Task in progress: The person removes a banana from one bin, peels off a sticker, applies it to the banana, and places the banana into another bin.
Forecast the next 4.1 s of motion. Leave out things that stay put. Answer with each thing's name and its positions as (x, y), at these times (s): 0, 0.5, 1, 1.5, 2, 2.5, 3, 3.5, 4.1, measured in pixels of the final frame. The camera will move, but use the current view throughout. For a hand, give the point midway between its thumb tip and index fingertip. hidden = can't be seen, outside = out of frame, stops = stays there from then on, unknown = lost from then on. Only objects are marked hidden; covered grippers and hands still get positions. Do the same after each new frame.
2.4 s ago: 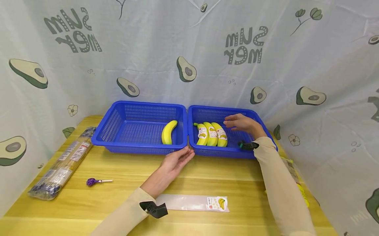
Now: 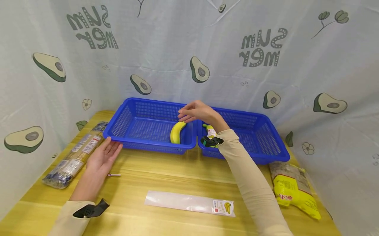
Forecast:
yellow banana: (175, 131) (175, 131) (156, 126) (158, 125) (159, 127) (157, 130) (158, 129) (157, 123) (160, 116)
right hand: (185, 112) (183, 117) (168, 120) (172, 118) (173, 122) (173, 128) (173, 127) (172, 120) (179, 114)

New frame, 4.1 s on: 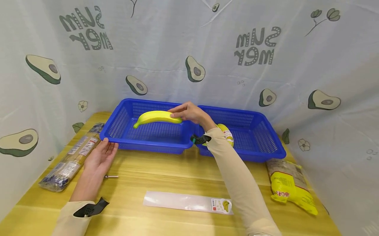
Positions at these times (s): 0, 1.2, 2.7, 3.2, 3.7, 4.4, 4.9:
yellow banana: (157, 116) (178, 133) (193, 171) stops
left hand: (112, 138) (111, 139) (123, 144) (151, 152) (187, 177) (212, 202) (207, 209)
right hand: (176, 114) (200, 134) (212, 171) stops

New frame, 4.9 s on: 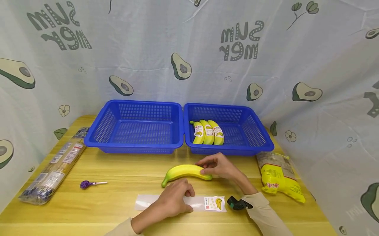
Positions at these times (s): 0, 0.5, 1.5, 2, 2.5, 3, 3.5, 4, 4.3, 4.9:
banana label sticker: (214, 204) (212, 205) (201, 176) (200, 173) (200, 172) (201, 172) (201, 173) (201, 170) stops
white sticker backing strip: (181, 203) (180, 204) (168, 180) (165, 179) (165, 179) (166, 177) (166, 179) (167, 179) (168, 181) (179, 202)
left hand: (200, 207) (197, 208) (197, 183) (194, 175) (193, 174) (190, 173) (185, 174) (184, 174) (186, 178) (197, 198)

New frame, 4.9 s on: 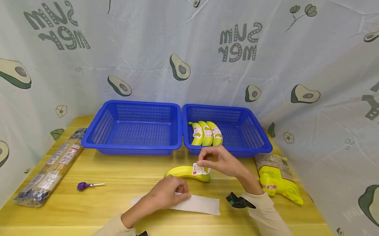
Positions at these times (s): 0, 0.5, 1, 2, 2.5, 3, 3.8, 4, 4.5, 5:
yellow banana: (185, 171) (185, 171) (185, 171) (185, 171) (185, 171) (185, 171) (186, 173) (189, 175) (193, 176) (205, 175)
banana label sticker: (201, 170) (194, 171) (191, 171) (187, 170) (188, 169) (184, 170) (187, 173) (190, 175) (194, 176) (206, 175)
left hand: (195, 200) (193, 182) (188, 173) (185, 173) (184, 173) (188, 171) (184, 175) (186, 174) (190, 172) (185, 165)
right hand: (205, 165) (198, 166) (196, 166) (197, 166) (197, 166) (194, 170) (199, 172) (196, 169) (197, 171) (209, 169)

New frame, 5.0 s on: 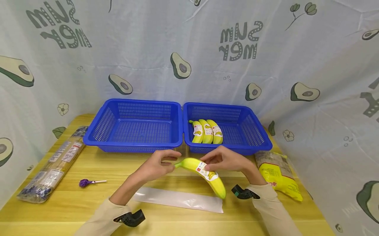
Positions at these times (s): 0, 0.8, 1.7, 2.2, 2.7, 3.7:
yellow banana: (205, 172) (218, 138) (220, 117) (222, 119) (223, 125) (225, 130)
banana label sticker: (207, 172) (220, 139) (221, 118) (223, 120) (224, 125) (226, 131)
left hand: (186, 163) (193, 147) (194, 143) stops
right hand: (210, 167) (225, 132) (228, 113) (230, 114) (232, 120) (235, 127)

